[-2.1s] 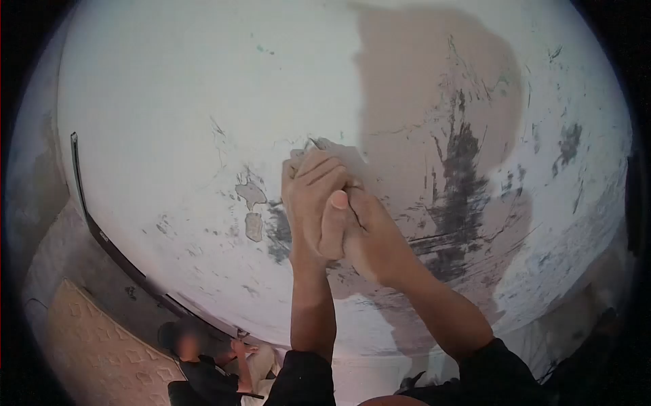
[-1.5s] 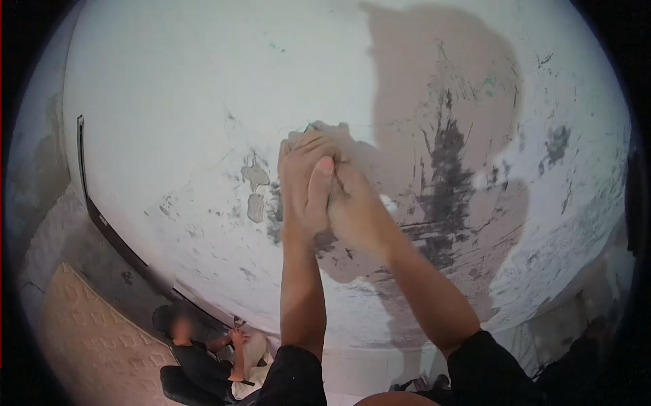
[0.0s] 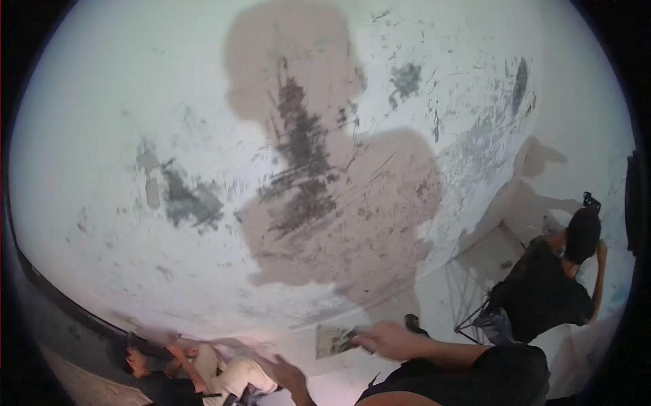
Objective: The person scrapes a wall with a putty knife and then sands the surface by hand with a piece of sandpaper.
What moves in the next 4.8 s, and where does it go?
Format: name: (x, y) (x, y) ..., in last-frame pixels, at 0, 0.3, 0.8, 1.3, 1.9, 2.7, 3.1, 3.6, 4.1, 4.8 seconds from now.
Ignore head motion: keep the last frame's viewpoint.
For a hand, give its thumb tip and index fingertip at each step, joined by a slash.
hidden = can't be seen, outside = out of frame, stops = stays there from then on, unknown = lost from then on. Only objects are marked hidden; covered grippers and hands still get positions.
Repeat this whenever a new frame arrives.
paint-stained putty knife: (339, 340) (367, 199) (332, 65) (327, 61) (322, 65) (386, 198) (405, 248) outside outside (279, 348)
left hand: (287, 353)/(254, 350) (342, 241)/(316, 218) (382, 105)/(358, 74) (375, 93)/(356, 65) (371, 94)/(343, 69) (361, 83)/(343, 66) (338, 287)/(319, 286) outside outside (264, 362)/(255, 333)
right hand: (356, 342)/(360, 341) (379, 208)/(382, 212) (352, 92)/(348, 90) (348, 90)/(346, 89) (341, 94)/(343, 97) (336, 103)/(337, 92) (413, 245)/(417, 252) outside outside (337, 160)/(342, 132)

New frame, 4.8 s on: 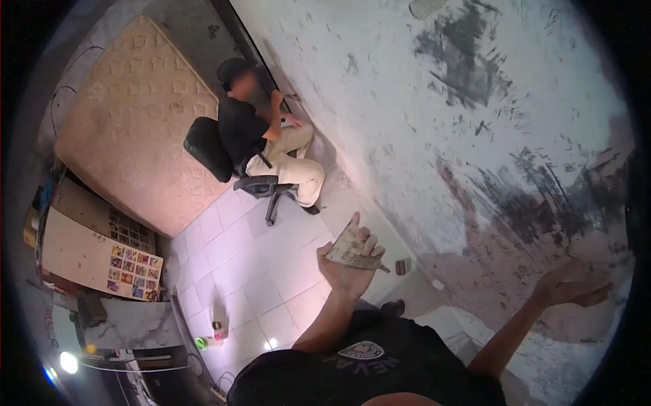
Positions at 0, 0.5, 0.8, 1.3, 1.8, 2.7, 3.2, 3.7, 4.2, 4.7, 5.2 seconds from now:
paint-stained putty knife: (354, 252) (408, 202) (405, 160) (386, 105) (386, 75) outside outside outside outside outside outside
left hand: (329, 244)/(359, 215) (382, 191)/(412, 168) (383, 153)/(422, 134) (358, 90)/(413, 88) (356, 62)/(404, 39) outside outside outside outside outside outside
right hand: (579, 253)/(605, 255) (578, 236)/(606, 237) (561, 238)/(588, 246) (394, 128)/(420, 115) (379, 107)/(411, 75) outside outside outside outside outside outside

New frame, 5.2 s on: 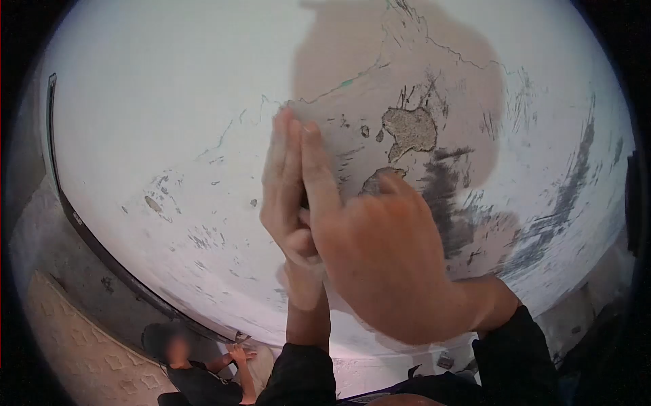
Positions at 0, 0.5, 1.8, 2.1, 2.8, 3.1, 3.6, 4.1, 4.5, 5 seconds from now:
paint-stained putty knife: (305, 198) (310, 180) (409, 319) (347, 246) (271, 205) (278, 203) (275, 206) (288, 193) hidden hidden
left hand: (299, 240)/(295, 120) (308, 264)/(303, 145) (220, 285)/(206, 258) (239, 176)/(208, 128) (289, 181)/(294, 144) (302, 183)/(302, 145) (301, 178)/(301, 139) (307, 163)/(306, 130) (361, 137)/(343, 104) (372, 154)/(332, 114)
right hand: (307, 221)/(313, 135) (328, 223)/(334, 135) (425, 329)/(426, 314) (383, 263)/(377, 254) (281, 200)/(286, 205) (284, 196)/(286, 202) (280, 193)/(283, 200) (299, 196)/(304, 176) (384, 157)/(390, 133) (402, 165)/(410, 138)

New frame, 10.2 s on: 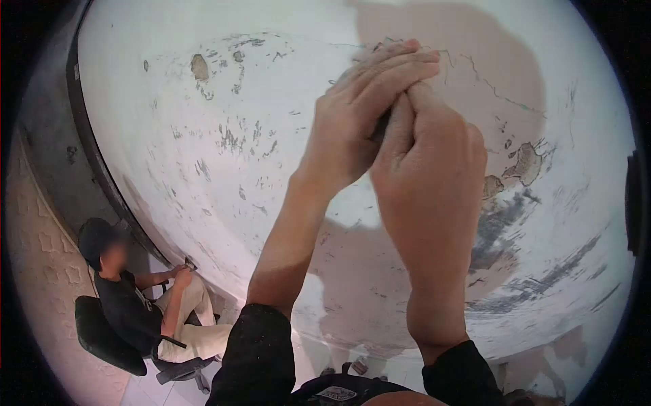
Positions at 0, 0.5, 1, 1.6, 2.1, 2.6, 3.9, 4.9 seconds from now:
paint-stained putty knife: (382, 122) (427, 116) (436, 126) (432, 120) (448, 129) (423, 102) (456, 246) (465, 380)
left hand: (421, 115)/(437, 71) (447, 104)/(464, 72) (456, 114)/(468, 77) (446, 106)/(464, 66) (461, 108)/(476, 71) (444, 97)/(458, 60) (354, 103)/(285, 40) outside
right hand: (406, 103)/(405, 121) (445, 91)/(438, 97) (451, 97)/(442, 117) (439, 89)/(430, 108) (456, 87)/(450, 108) (439, 82)/(433, 103) (483, 253)/(472, 252) (476, 388)/(468, 383)

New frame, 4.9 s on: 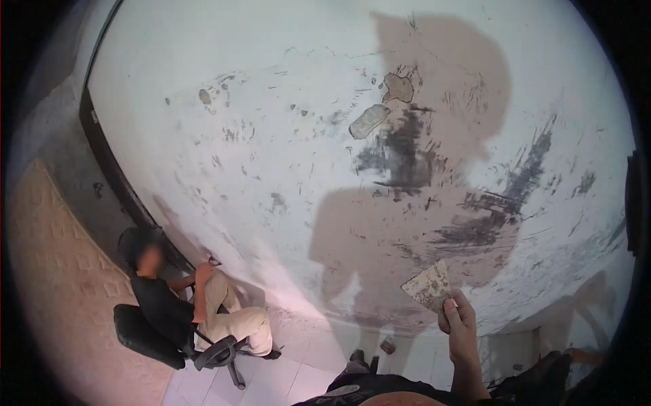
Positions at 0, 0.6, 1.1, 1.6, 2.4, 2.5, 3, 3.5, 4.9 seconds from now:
paint-stained putty knife: (432, 290) (455, 349) (385, 364) (347, 356) (324, 115) (314, 100) hidden hidden hidden
left hand: (302, 398)/(295, 399) outside/(428, 377) unknown
right hand: (447, 298)/(438, 295) (461, 360)/(458, 351) (383, 383)/(379, 377) (348, 375)/(349, 366) (318, 115)/(319, 99) (313, 101)/(313, 91) (300, 95)/(302, 96) (291, 110)/(296, 100) (286, 97)/(294, 96)

